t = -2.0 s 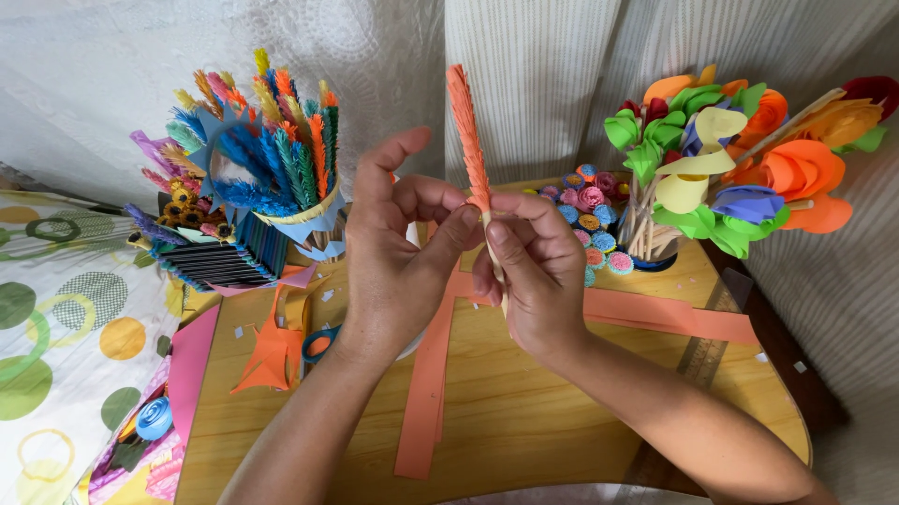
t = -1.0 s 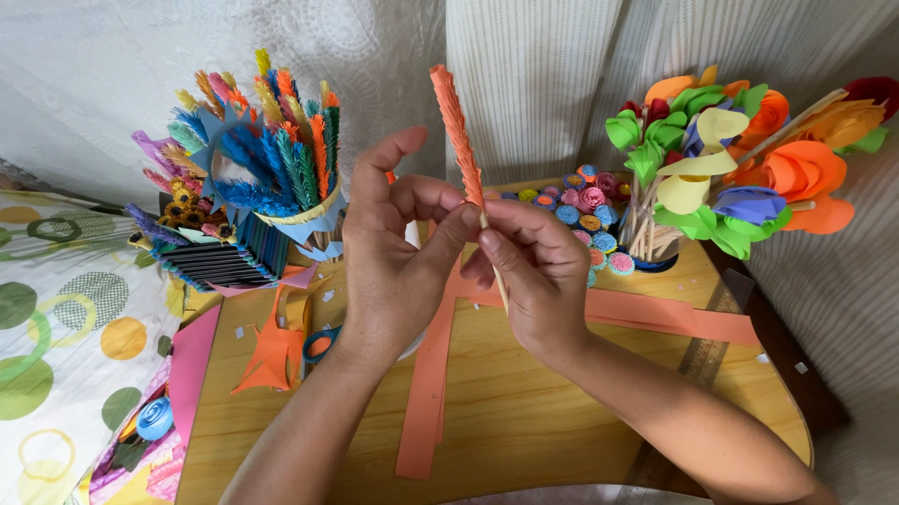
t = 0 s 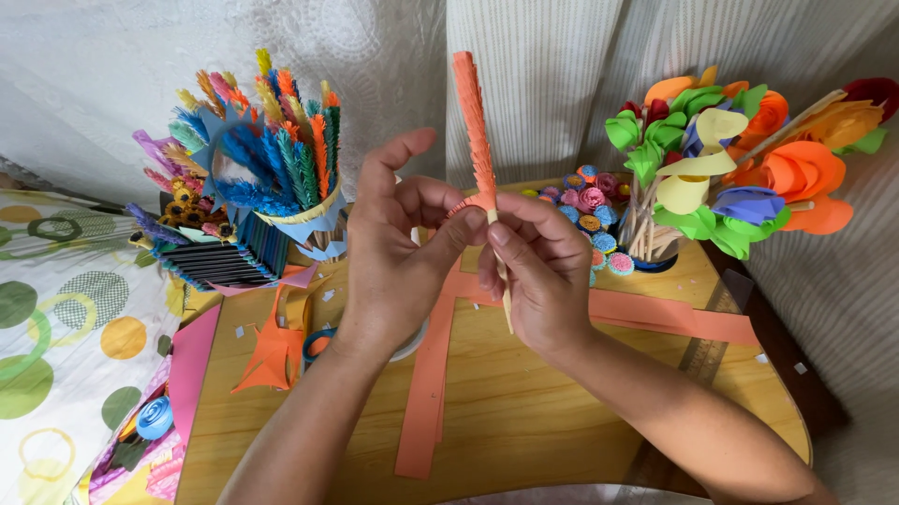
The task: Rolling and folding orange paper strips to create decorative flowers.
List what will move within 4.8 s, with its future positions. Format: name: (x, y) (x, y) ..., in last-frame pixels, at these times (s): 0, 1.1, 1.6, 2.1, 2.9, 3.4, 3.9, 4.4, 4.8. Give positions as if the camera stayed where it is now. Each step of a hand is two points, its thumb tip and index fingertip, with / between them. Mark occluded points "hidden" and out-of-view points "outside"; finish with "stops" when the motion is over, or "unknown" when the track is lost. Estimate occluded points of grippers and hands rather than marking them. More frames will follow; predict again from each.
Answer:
right hand: (497, 232)/(493, 198) (493, 236)/(495, 208) (489, 237)/(492, 212) (495, 233)/(495, 204) (493, 238)/(499, 201) (492, 241)/(500, 199) (497, 234)/(506, 211) (485, 243)/(489, 209) (486, 242)/(490, 209)

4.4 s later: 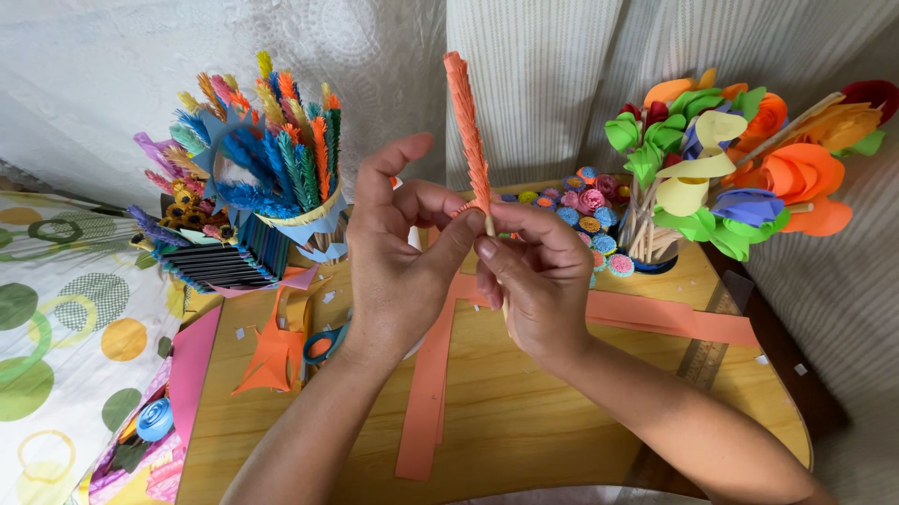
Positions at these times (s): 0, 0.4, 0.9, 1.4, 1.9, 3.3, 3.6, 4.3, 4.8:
wooden stick wrapped in fringed orange paper: (483, 194) (481, 194) (480, 194) (479, 194) (477, 193) (466, 194) (470, 195) (471, 205) (463, 232)
left hand: (481, 212)/(431, 147) (478, 213)/(430, 148) (482, 215)/(433, 149) (482, 218)/(434, 149) (483, 215)/(433, 149) (476, 208)/(420, 143) (440, 187)/(395, 133) (366, 242)/(356, 213) (355, 286)/(357, 270)
right hand: (485, 245)/(490, 211) (487, 244)/(491, 211) (490, 242)/(490, 209) (484, 246)/(492, 220) (490, 242)/(491, 209) (478, 246)/(476, 203) (483, 237)/(480, 194) (476, 224)/(471, 196) (467, 242)/(461, 219)

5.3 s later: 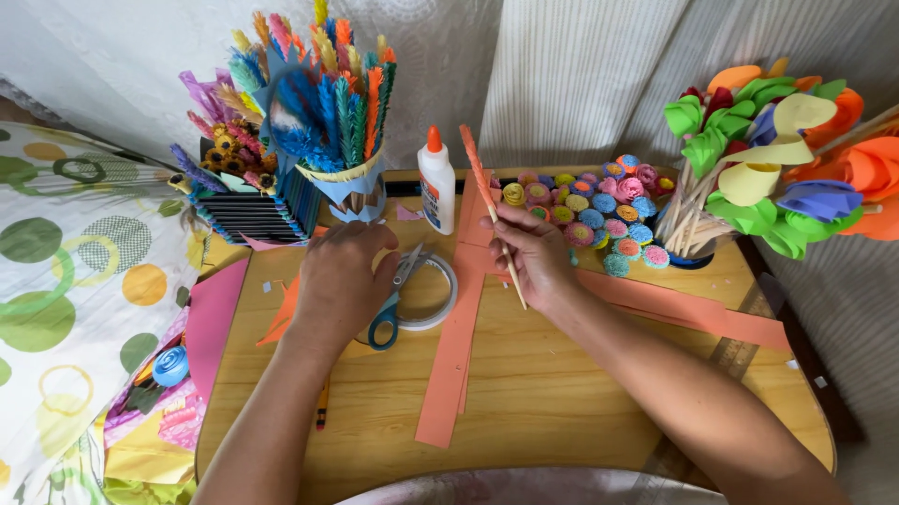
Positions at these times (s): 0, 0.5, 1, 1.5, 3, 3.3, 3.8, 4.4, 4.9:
wooden stick wrapped in fringed orange paper: (494, 216) (488, 217) (489, 218) (490, 217) (497, 207) (506, 202) (501, 214) stops
white glue bottle with orange cap: (437, 185) (437, 185) (437, 185) (437, 185) (492, 191) (402, 82) (397, 88) (403, 96) (403, 97)
left hand: (390, 253)/(392, 244) (390, 277)/(380, 282) (389, 293)/(370, 289) (396, 268)/(385, 261) (455, 197)/(476, 150) (448, 128)/(406, 77) (431, 127)/(399, 88) (437, 131)/(402, 86) (440, 131)/(404, 87)
right hand: (495, 225)/(493, 204) (489, 227)/(486, 205) (489, 228)/(487, 206) (491, 226)/(489, 206) (509, 217)/(508, 207) (512, 206)/(499, 180) (504, 214)/(488, 181) stops

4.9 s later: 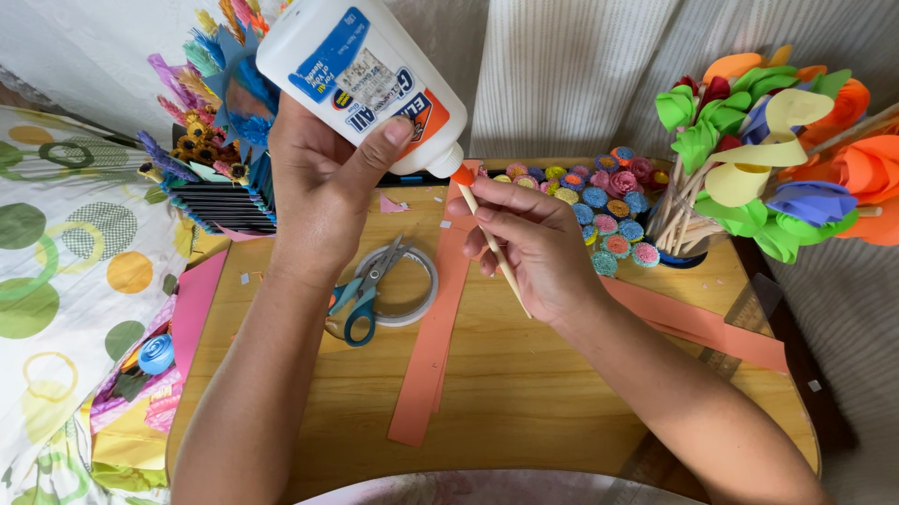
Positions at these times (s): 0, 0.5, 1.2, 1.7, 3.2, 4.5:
wooden stick wrapped in fringed orange paper: (475, 210) (478, 212) (460, 242) (438, 265) (476, 187) (483, 180)
white glue bottle with orange cap: (368, 84) (376, 85) (403, 82) (447, 144) (425, 176) (425, 176)
left hand: (404, 121)/(367, 73) (414, 127)/(373, 79) (416, 130)/(396, 73) (452, 169)/(459, 169) (465, 259)/(456, 273) (508, 311)/(517, 311)
right hand: (481, 214)/(468, 181) (480, 213)/(469, 182) (456, 242)/(445, 214) (441, 268)/(431, 253) (490, 223)/(481, 182) (497, 237)/(492, 186)

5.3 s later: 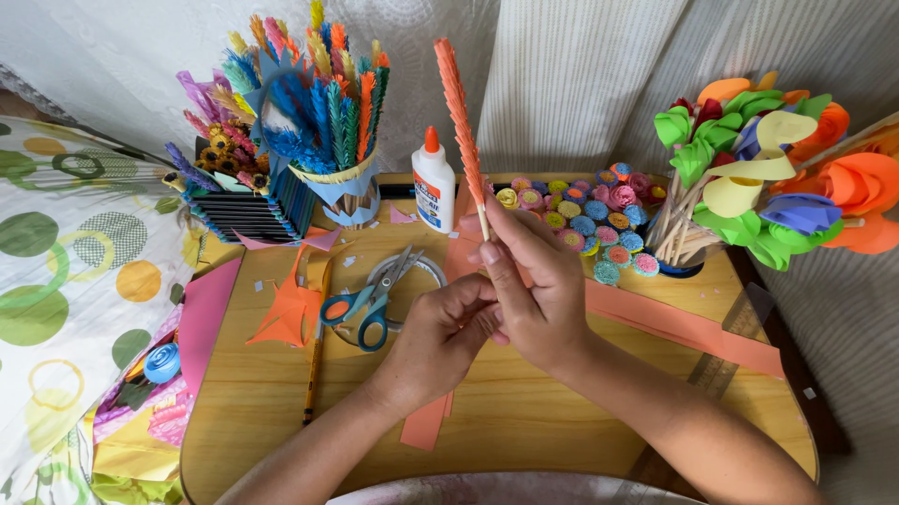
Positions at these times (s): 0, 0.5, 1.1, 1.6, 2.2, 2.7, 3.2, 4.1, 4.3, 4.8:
wooden stick wrapped in fringed orange paper: (476, 191) (470, 193) (471, 193) (469, 197) (463, 184) (492, 183) (511, 187) (511, 196) (498, 203) (469, 203)
left hand: (510, 306)/(521, 308) (507, 304)/(519, 313) (503, 306)/(514, 314) (504, 306)/(516, 316) (491, 299)/(504, 307) (506, 309)/(509, 323) (508, 317)/(511, 329) (511, 322)/(513, 333) (501, 317)/(501, 327) (475, 293)/(483, 289)
right hand: (491, 246)/(486, 197) (485, 245)/(481, 191) (486, 246)/(482, 194) (483, 246)/(477, 191) (470, 253)/(460, 211) (523, 210)/(540, 144) (518, 214)/(547, 142) (514, 221)/(555, 145) (502, 228)/(541, 153) (472, 242)/(510, 165)

